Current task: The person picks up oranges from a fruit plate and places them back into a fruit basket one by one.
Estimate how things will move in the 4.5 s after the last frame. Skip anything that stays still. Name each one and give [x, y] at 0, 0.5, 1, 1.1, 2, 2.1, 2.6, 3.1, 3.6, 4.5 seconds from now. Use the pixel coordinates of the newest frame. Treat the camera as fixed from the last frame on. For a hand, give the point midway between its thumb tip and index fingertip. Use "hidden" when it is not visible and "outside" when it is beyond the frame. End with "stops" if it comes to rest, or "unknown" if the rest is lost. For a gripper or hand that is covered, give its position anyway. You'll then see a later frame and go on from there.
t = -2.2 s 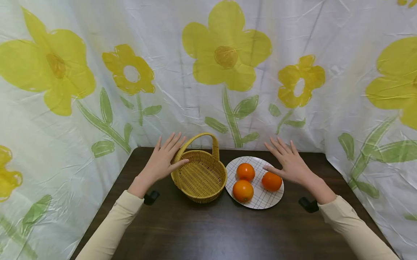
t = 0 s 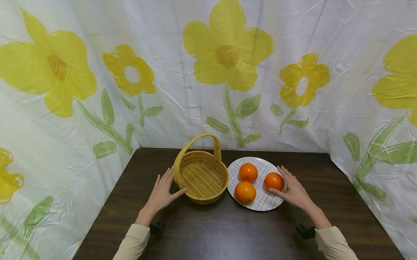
orange: [274, 183] [274, 183] [274, 183] [274, 182] [271, 180] [271, 178] [267, 174] [263, 171] [258, 168] [245, 165]
right hand: [271, 178] [270, 181] [270, 182] [270, 182] [268, 179] [267, 178] [264, 173] [259, 170] [254, 167] [242, 163]

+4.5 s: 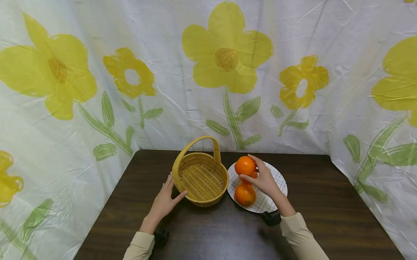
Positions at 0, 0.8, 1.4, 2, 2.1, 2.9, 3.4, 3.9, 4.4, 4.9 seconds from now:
orange: [245, 167] [235, 167] [225, 167] [219, 167] [218, 168] [214, 170] [211, 170] [208, 170] stops
right hand: [242, 165] [230, 165] [221, 165] [215, 166] [214, 166] [209, 168] [206, 169] [204, 169] stops

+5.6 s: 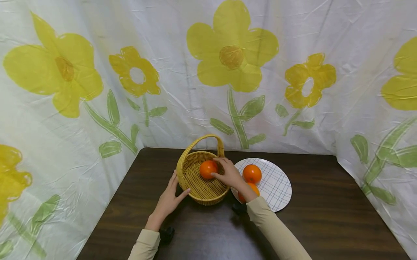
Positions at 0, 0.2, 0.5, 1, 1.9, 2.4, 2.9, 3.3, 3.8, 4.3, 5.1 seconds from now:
right hand: [210, 166] [212, 166] [215, 165] [221, 165] [234, 170] [240, 172] [243, 176] [244, 180] [246, 186] [246, 190] [243, 192]

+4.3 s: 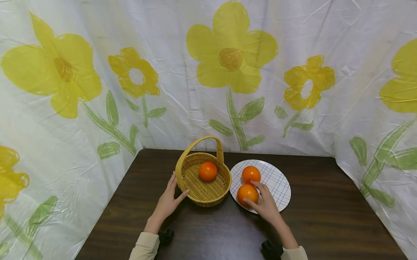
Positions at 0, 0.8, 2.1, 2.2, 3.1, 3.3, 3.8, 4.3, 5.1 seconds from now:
large orange: [248, 196] [247, 195] [246, 188] [245, 187] [233, 180] [229, 180] [220, 180] [212, 181] [206, 183]
right hand: [245, 192] [242, 193] [241, 187] [240, 186] [229, 179] [224, 179] [214, 178] [206, 180] [199, 182]

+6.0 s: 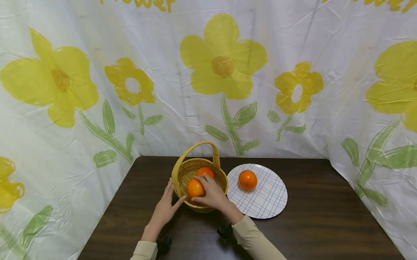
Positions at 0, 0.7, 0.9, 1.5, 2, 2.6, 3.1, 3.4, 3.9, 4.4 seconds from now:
right hand: [190, 188] [186, 190] [186, 190] [186, 191] [185, 190] [190, 188] [194, 187] [198, 185] [206, 183] [211, 182]

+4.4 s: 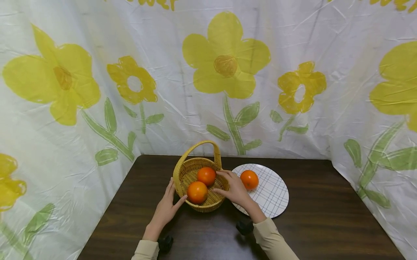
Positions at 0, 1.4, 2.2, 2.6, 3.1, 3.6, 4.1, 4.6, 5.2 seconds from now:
orange: [249, 180] [249, 180] [254, 180] [256, 179] [258, 179] [256, 179] [254, 179] [250, 176] [241, 174]
right hand: [212, 181] [233, 175] [244, 176] [248, 177] [251, 176] [251, 177] [248, 176] [244, 174] [234, 171]

